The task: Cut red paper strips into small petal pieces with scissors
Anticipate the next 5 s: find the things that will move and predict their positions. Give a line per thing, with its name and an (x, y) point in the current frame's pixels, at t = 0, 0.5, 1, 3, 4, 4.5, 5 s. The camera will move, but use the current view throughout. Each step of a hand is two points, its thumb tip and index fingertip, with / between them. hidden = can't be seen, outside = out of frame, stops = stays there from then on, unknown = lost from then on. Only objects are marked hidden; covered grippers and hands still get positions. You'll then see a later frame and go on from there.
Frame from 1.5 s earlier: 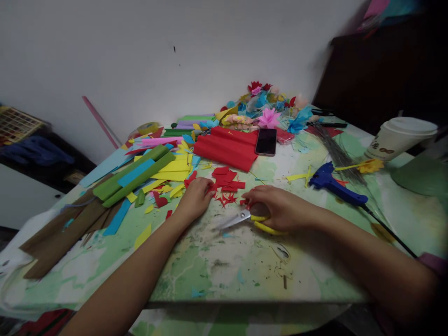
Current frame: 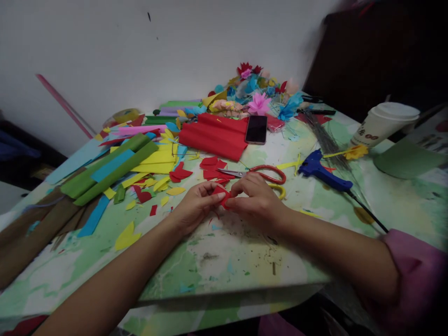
small red paper piece: (222, 195) (227, 196) (232, 194) (227, 204) (226, 194) stops
left hand: (228, 196)/(223, 191) (231, 198)/(229, 201) (233, 200)/(230, 213) unknown
right hand: (229, 201)/(227, 208) (229, 202)/(229, 204) (231, 196)/(238, 202) (232, 200)/(244, 212) (234, 197)/(228, 194) (234, 197)/(235, 200) (234, 199)/(233, 201)

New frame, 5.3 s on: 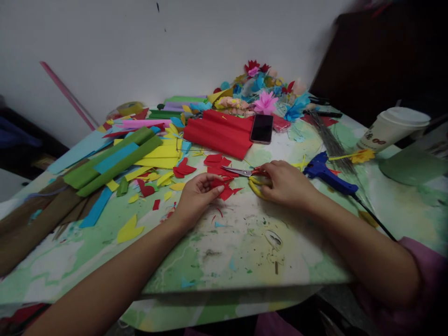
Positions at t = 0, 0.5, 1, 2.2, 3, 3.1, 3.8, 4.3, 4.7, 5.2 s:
scissors with red and yellow handles: (255, 176) (255, 176) (251, 184) (247, 193) stops
small red paper piece: (217, 184) (212, 182) (210, 179) (208, 179) (207, 176) stops
left hand: (227, 187)/(221, 181) (221, 184)/(214, 173) (218, 181)/(209, 166) (216, 183)/(208, 165) (211, 177)/(201, 162) (211, 176)/(200, 162) (216, 181)/(206, 162) stops
right hand: (264, 185)/(260, 176) (263, 184)/(263, 168) (246, 195)/(248, 175) (241, 207)/(243, 184) (240, 206)/(243, 190) (240, 206)/(243, 191) (241, 208)/(244, 187) (241, 207)/(244, 188) stops

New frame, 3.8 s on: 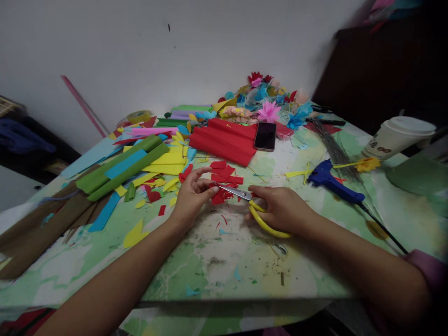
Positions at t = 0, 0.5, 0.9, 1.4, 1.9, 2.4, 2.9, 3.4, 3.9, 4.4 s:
scissors with red and yellow handles: (253, 200) (252, 199) (252, 199) (252, 198) (244, 204) (246, 203) (251, 196) (255, 195) (254, 198) (254, 201)
small red paper piece: (215, 186) (213, 183) (212, 183) (215, 183) (240, 200) (237, 205) (230, 198) (220, 189) (215, 187) (216, 188)
left hand: (221, 187)/(211, 169) (218, 185)/(208, 168) (217, 184)/(208, 167) (219, 186)/(210, 169) (247, 218)/(242, 183) (241, 210)/(234, 177) (242, 205)/(232, 177) (228, 192)/(217, 169) (222, 190)/(211, 167) (222, 192)/(213, 168)
right hand: (245, 215)/(248, 193) (245, 214)/(249, 195) (246, 214)/(249, 196) (246, 211)/(249, 194) (239, 216)/(232, 195) (241, 213)/(235, 193) (241, 210)/(239, 191) (246, 207)/(250, 190) (249, 210)/(252, 192) (247, 214)/(251, 195)

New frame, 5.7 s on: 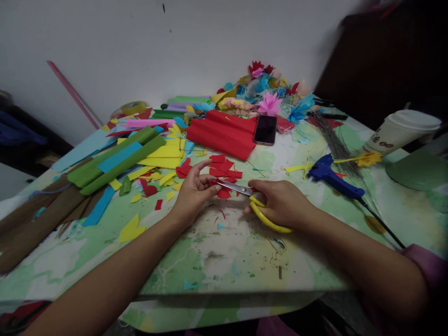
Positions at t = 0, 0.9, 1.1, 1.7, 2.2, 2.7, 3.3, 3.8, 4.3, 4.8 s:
scissors with red and yellow handles: (252, 196) (253, 192) (254, 191) (263, 178) (260, 176) (262, 175) (269, 178) stops
small red paper piece: (216, 183) (213, 176) (213, 177) (187, 168) stops
small red paper piece: hidden hidden hidden (220, 174) (215, 173) (222, 178) (241, 182) (235, 189) (238, 192) (237, 194)
short red paper strip: hidden hidden hidden hidden hidden hidden (232, 198) (239, 218) stops
left hand: (223, 187)/(213, 161) (216, 180)/(205, 158) (217, 181)/(206, 159) (185, 162)/(180, 148) (216, 178)/(217, 181) (216, 181)/(222, 181) (233, 183)/(230, 176) (238, 192)/(233, 179) (241, 194)/(236, 182) (242, 197)/(237, 183)
right hand: (245, 208)/(250, 192) (247, 201)/(253, 192) (248, 200)/(254, 189) (260, 186)/(265, 175) (266, 185)/(268, 178) (246, 194)/(245, 183) (252, 183)/(251, 188) (240, 203)/(239, 201) (240, 197)/(240, 197) (240, 202)/(241, 203)

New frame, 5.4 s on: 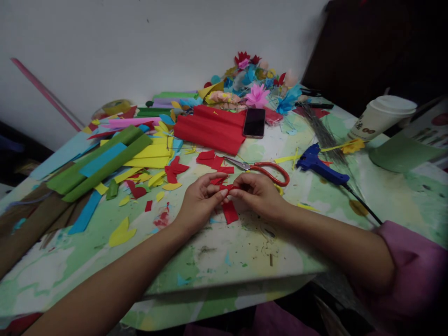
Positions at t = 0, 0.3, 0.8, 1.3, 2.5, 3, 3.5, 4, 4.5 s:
small red paper piece: (228, 188) (226, 190) (227, 190) (226, 190) (225, 193) (237, 175) (225, 189) (228, 189) (215, 182)
left hand: (231, 192)/(226, 176) (233, 195)/(226, 174) (231, 195)/(227, 175) (229, 195)/(226, 175) (232, 199)/(229, 174) (223, 183)/(223, 178) (227, 188)/(225, 189) (231, 193)/(227, 192) (223, 186)/(216, 177)
right hand: (231, 191)/(236, 195) (233, 189)/(236, 195) (228, 194)/(239, 198) (229, 194)/(229, 193) (230, 194)/(248, 206) (242, 174)/(255, 189) (235, 191)/(230, 193) (232, 192)/(236, 196) (246, 179)/(248, 182)

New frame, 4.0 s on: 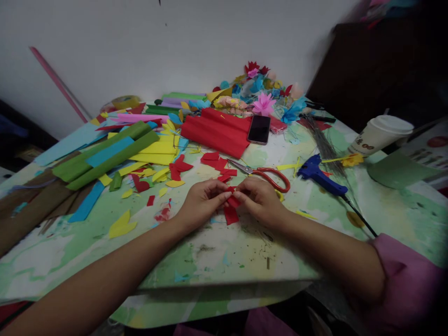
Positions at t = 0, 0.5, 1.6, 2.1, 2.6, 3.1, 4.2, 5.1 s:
scissors with red and yellow handles: (258, 175) (255, 175) (251, 171) (240, 184) (250, 188) (249, 189) stops
small red paper piece: (232, 190) (220, 183) (210, 178) (226, 191) (216, 182) (211, 179) stops
left hand: (234, 194)/(230, 193) (227, 187)/(221, 178) (219, 181)/(216, 178) (237, 198)/(235, 196) (227, 186)/(223, 186) (220, 186)/(220, 181) stops
right hand: (235, 194)/(238, 198) (249, 182)/(251, 185) (256, 185)/(258, 160) (232, 203)/(237, 177) (238, 202)/(242, 182) (239, 206)/(242, 178) (239, 206)/(243, 187) (239, 207)/(242, 181)

